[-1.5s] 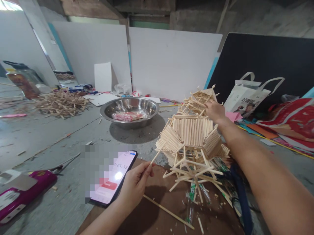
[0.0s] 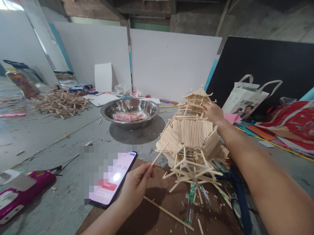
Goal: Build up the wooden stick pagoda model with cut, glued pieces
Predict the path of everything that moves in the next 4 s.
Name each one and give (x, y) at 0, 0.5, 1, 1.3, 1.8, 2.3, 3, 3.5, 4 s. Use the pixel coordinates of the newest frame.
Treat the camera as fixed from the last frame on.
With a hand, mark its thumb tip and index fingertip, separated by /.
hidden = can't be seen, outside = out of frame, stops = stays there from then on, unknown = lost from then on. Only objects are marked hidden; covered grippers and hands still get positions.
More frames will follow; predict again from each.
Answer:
right hand: (203, 107)/(200, 108) (202, 108)/(201, 109) (205, 109)/(202, 110) (206, 110)/(203, 110) (206, 111)/(204, 111) (207, 109)/(204, 109) (206, 107)/(203, 108) (203, 112)/(204, 102) (202, 116)/(204, 102)

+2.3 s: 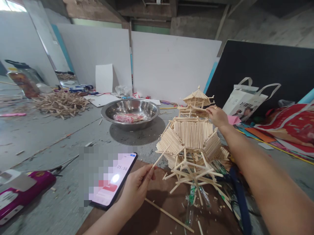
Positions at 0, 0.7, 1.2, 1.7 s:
right hand: (207, 111)/(204, 111) (207, 109)/(203, 110) (203, 114)/(204, 104) (202, 117)/(204, 103)

